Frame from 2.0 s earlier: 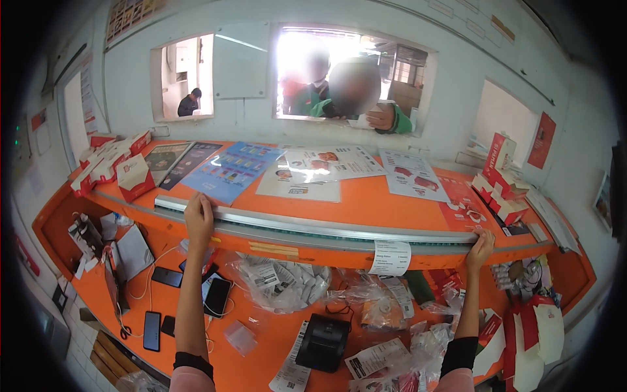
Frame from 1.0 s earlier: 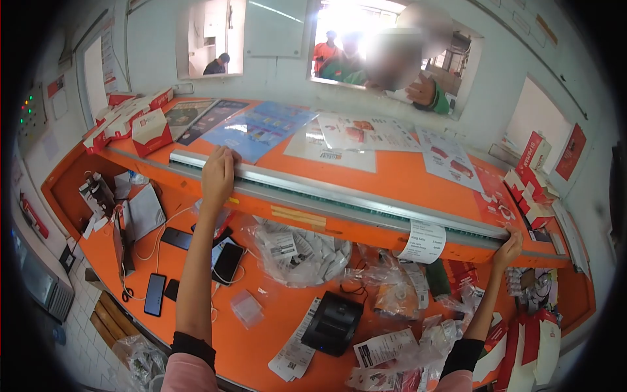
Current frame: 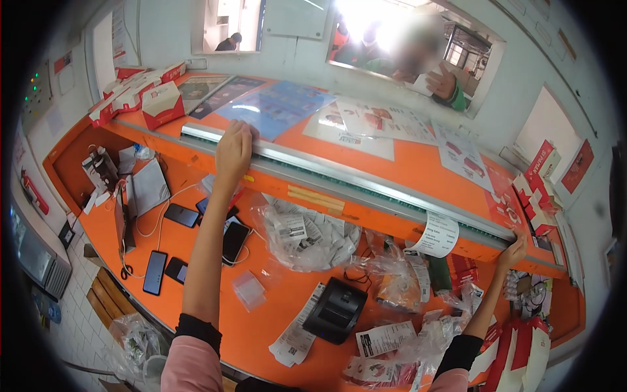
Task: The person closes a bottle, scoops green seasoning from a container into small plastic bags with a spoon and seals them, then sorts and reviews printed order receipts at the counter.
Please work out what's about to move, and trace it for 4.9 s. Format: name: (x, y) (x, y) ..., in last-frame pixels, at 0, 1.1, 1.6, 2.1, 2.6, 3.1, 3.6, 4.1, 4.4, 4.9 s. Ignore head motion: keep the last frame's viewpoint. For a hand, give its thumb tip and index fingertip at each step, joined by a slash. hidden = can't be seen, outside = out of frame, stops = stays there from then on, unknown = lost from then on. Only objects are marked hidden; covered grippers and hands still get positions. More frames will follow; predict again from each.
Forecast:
stack of printed order receipts: (297, 333) (297, 333) (297, 333) (297, 333) (297, 333) (298, 338) (291, 329) (299, 335) (300, 333) (307, 311)
left hand: (246, 125)/(252, 138) (245, 124)/(250, 137) (243, 126)/(251, 136) (244, 125)/(252, 134) (228, 175)/(222, 166) (299, 334)/(289, 318) (285, 338)/(281, 319) (282, 325)/(271, 309) (282, 294)/(295, 289) (304, 315)/(316, 311)
right hand: (522, 236)/(515, 229) (523, 236)/(515, 230) (523, 237)/(515, 232) (521, 236)/(515, 229) (518, 236)/(514, 228) (328, 336)/(338, 319) (320, 335)/(327, 317) (305, 353)/(303, 338) (313, 367)/(310, 354) (317, 357)/(316, 345)

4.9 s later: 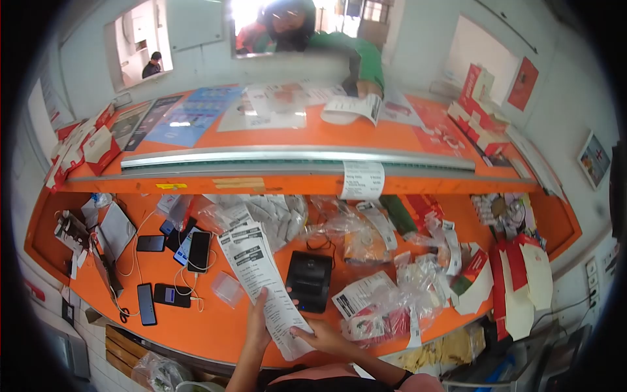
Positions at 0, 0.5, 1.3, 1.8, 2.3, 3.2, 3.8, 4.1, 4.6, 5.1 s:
stack of printed order receipts: (266, 286) (250, 284) (250, 287) (256, 281) (258, 282) (263, 279) (262, 278) (264, 276) (278, 279) (279, 278)
left hand: (263, 290)/(276, 284) (260, 292)/(255, 282) (262, 301)/(258, 293) (268, 305)/(262, 296) (266, 302)/(264, 295) (266, 298)/(264, 291) (270, 297)/(267, 292) (272, 299)/(271, 293) (278, 302)/(276, 294) (252, 294)/(269, 291)
right hand: (293, 328)/(291, 318) (297, 276)/(295, 255) (300, 284)/(298, 269) (294, 298)/(295, 278) (334, 299)/(322, 288) (317, 307)/(312, 284) (330, 302)/(326, 277) (326, 289)/(334, 256) (316, 292)/(316, 275) (320, 281)/(322, 268)

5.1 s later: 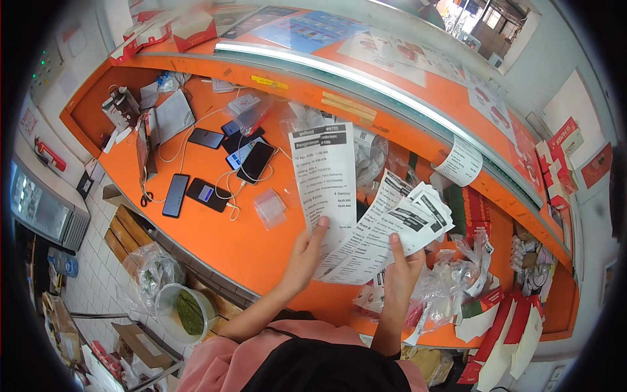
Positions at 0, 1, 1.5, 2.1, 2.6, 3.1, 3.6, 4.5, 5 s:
stack of printed order receipts: (355, 216) (360, 237) (289, 246) (293, 238) (297, 240) (289, 233) (299, 225) (339, 192) (348, 181)
left hand: (324, 221)/(337, 225) (358, 268)/(360, 257) (271, 223)/(292, 214) (278, 208)/(286, 196) (288, 212)/(295, 202) (279, 215)/(287, 209) (296, 215)/(307, 209) (320, 134)/(313, 119) (337, 147)/(345, 141)
right hand: (393, 236)/(398, 225) (359, 254)/(370, 236) (312, 282)/(307, 283) (320, 275)/(314, 275) (322, 288)/(314, 283) (316, 288)/(309, 278) (320, 280)/(315, 270) (362, 250)/(350, 250) (373, 247)/(360, 242)

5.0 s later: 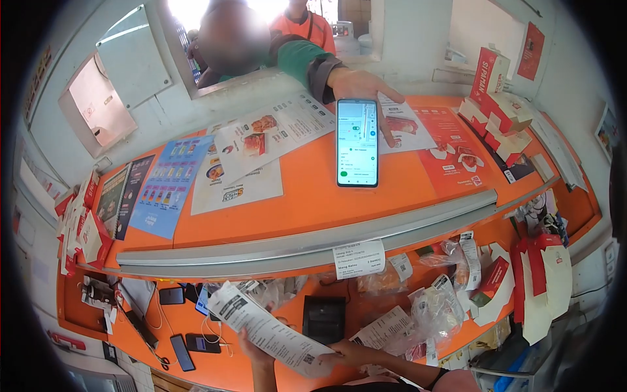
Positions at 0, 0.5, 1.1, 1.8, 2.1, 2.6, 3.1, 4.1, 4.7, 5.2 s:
stack of printed order receipts: (269, 331) (250, 333) (249, 327) (327, 358) (323, 366) outside outside outside (296, 360) (293, 355)
black receipt printer: (323, 319) (323, 319) (323, 319) (323, 319) (323, 319) (323, 319) (323, 319) (323, 319) (322, 323) (318, 331)
left hand: (238, 326)/(246, 301) (232, 326)/(235, 306) (235, 322)/(237, 307) (320, 356)/(328, 340) (313, 360)/(314, 351) outside outside outside (295, 357)/(286, 356) outside
right hand: (321, 362)/(315, 354) (369, 189)/(366, 166) (387, 173)/(384, 145) (352, 385)/(351, 376) (431, 351)/(430, 347) (439, 333)/(445, 317) (411, 352)/(407, 339) (408, 390)/(405, 389) (329, 326)/(314, 295) (321, 332)/(306, 304)

